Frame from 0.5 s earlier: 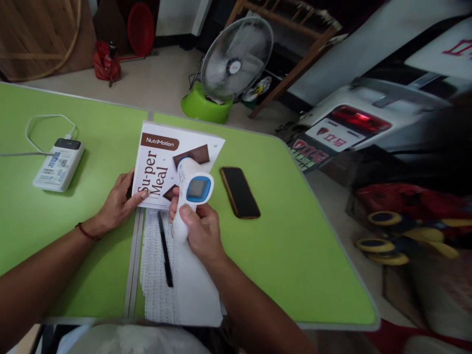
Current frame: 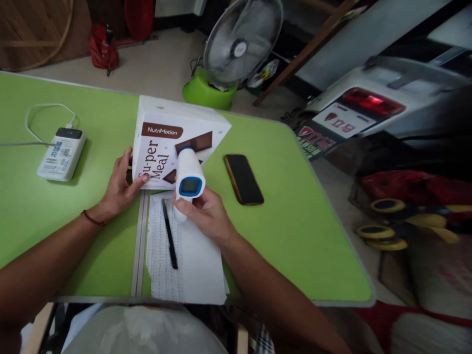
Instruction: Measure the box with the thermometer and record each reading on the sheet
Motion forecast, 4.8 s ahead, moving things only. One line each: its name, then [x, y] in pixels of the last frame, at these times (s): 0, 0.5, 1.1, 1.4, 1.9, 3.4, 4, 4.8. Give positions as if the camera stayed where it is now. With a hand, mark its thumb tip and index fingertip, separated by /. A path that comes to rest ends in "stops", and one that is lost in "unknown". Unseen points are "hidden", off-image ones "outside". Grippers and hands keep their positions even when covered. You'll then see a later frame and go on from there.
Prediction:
white and blue infrared thermometer: [188, 181] [205, 197] stops
black pen: [170, 234] [170, 234] [184, 231] [190, 217] [214, 217] [208, 218] stops
left hand: [146, 178]/[138, 152] [148, 177]/[140, 156] [157, 202]/[158, 203] [163, 214]/[162, 207] [166, 223]/[165, 209] stops
right hand: [172, 203]/[174, 195] [200, 208]/[203, 195] [180, 218]/[171, 210] [186, 212]/[180, 193] [185, 210]/[184, 207] [180, 212]/[182, 217] stops

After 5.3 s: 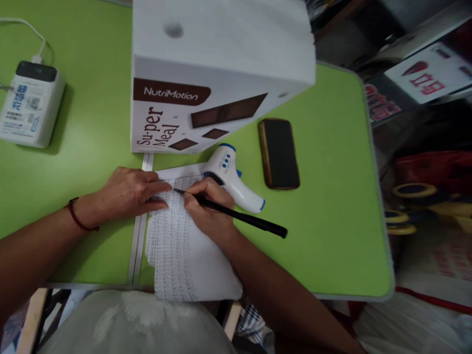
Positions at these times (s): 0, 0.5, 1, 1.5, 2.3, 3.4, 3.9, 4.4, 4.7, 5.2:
black pen: [232, 213] [236, 212] [236, 212] [241, 213] [232, 213] [236, 213] [238, 214] [241, 215] [237, 217] [178, 224]
left hand: [165, 203]/[167, 188] [165, 203]/[167, 188] [165, 203]/[167, 188] [165, 204]/[167, 188] [165, 203]/[167, 188] [166, 203]/[168, 188] [165, 203]/[167, 187] [165, 204]/[166, 187] [163, 202]/[166, 188] [151, 156]/[126, 144]
right hand: [187, 195]/[190, 201] [189, 194]/[192, 199] [191, 193]/[194, 199] [192, 193]/[197, 199] [187, 195]/[190, 201] [190, 195]/[193, 200] [192, 194]/[194, 201] [193, 193]/[196, 198] [189, 196]/[191, 203] [180, 201]/[163, 197]

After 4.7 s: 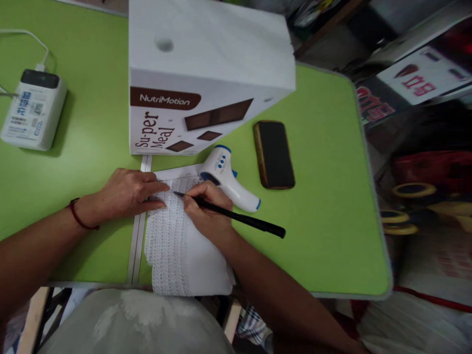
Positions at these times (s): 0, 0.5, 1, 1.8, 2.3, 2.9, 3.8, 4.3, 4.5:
white NutriMotion Super Meal box: [204, 79] [204, 79] [186, 96] [184, 116] [187, 115] [189, 112] stops
white and blue infrared thermometer: [226, 177] [226, 177] [216, 172] [239, 169] [219, 166] [211, 162] [209, 164] stops
black pen: [232, 214] [175, 221] stops
left hand: [162, 203]/[165, 189] [149, 158]/[125, 146] [146, 150]/[133, 107] [149, 152]/[146, 136] [149, 155]/[146, 138] [150, 156]/[145, 141] [149, 156]/[144, 140] [149, 156]/[145, 138] [150, 155]/[144, 130]
right hand: [187, 197]/[189, 202] [178, 200]/[161, 197] [216, 187]/[220, 172] [211, 187]/[195, 166] [193, 186]/[184, 184] [191, 182]/[179, 185] [188, 185]/[177, 183] [187, 186]/[176, 182] [185, 189]/[180, 182]

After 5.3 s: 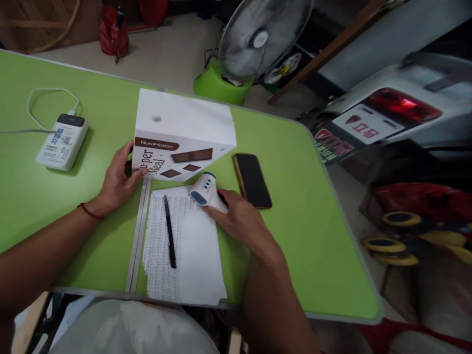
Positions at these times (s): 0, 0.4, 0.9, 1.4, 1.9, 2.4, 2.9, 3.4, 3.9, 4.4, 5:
white NutriMotion Super Meal box: [181, 135] [187, 126] stops
black pen: [170, 232] [170, 232] [210, 213] [220, 219] [215, 220] [212, 221] [213, 221] [213, 221] [215, 221] [219, 221] [213, 222]
left hand: [149, 169]/[139, 151] [151, 180]/[130, 196] [163, 208]/[161, 190] [163, 219]/[163, 193] [161, 209]/[161, 192] stops
right hand: [205, 206]/[208, 196] [180, 215]/[183, 210] [203, 207]/[206, 188] [184, 208]/[182, 204] [181, 207]/[181, 211] [179, 208]/[179, 212] [181, 207]/[181, 211] [181, 208]/[181, 212] [182, 208]/[183, 212] [185, 207]/[184, 212] [179, 209]/[179, 213]

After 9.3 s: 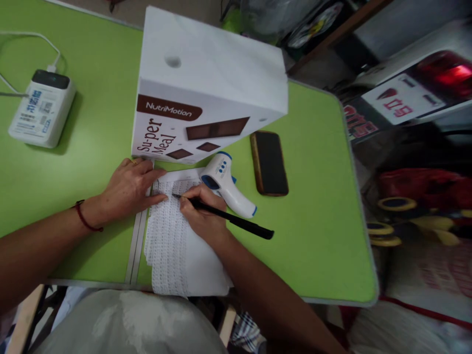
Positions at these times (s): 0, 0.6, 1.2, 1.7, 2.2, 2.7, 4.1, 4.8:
white NutriMotion Super Meal box: [205, 84] [205, 84] [205, 84] [205, 84] [205, 84] hidden [193, 122] [193, 122]
white and blue infrared thermometer: [226, 181] [226, 181] [226, 181] [226, 181] [226, 181] [221, 170] [213, 170] [213, 170]
black pen: [224, 215] [228, 215] [228, 216] [237, 226] [184, 222] [188, 242] stops
left hand: [162, 195]/[162, 175] [161, 194]/[162, 175] [162, 195]/[162, 174] [162, 194]/[162, 175] [153, 150]/[123, 113] unknown
right hand: [183, 200]/[184, 204] [185, 200]/[187, 205] [186, 199]/[188, 205] [195, 195]/[192, 198] [190, 196]/[173, 189] [218, 183]/[225, 168] [195, 187]/[181, 191] [196, 186]/[179, 192]

